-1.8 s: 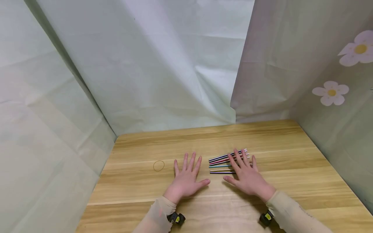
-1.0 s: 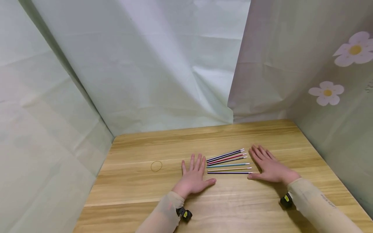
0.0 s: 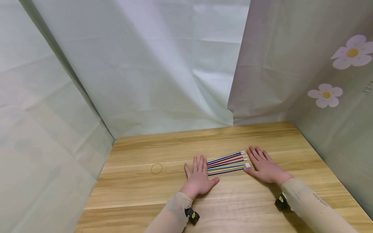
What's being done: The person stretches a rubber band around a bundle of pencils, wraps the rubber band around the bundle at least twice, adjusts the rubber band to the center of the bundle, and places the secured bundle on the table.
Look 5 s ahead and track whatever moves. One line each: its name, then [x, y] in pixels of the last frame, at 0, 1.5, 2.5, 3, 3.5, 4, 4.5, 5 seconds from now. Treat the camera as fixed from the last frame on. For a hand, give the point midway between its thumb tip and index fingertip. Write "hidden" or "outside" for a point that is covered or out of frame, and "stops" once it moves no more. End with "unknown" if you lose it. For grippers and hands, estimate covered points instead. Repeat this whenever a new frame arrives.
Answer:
left hand: [206, 168] [206, 165] [204, 166] [212, 162] [219, 167] stops
right hand: [241, 160] [236, 161] [237, 165] [231, 159] [224, 167] [223, 166] [224, 168] [225, 169]

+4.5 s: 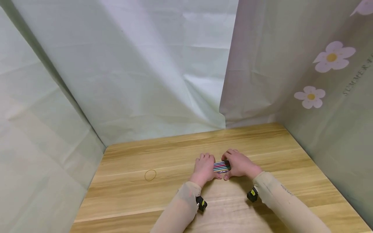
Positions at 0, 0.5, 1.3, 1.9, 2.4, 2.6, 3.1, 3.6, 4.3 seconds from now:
right hand: [218, 171] [219, 172] [220, 176] [221, 177] [221, 177] [220, 174] [219, 165] [216, 163] [216, 164]

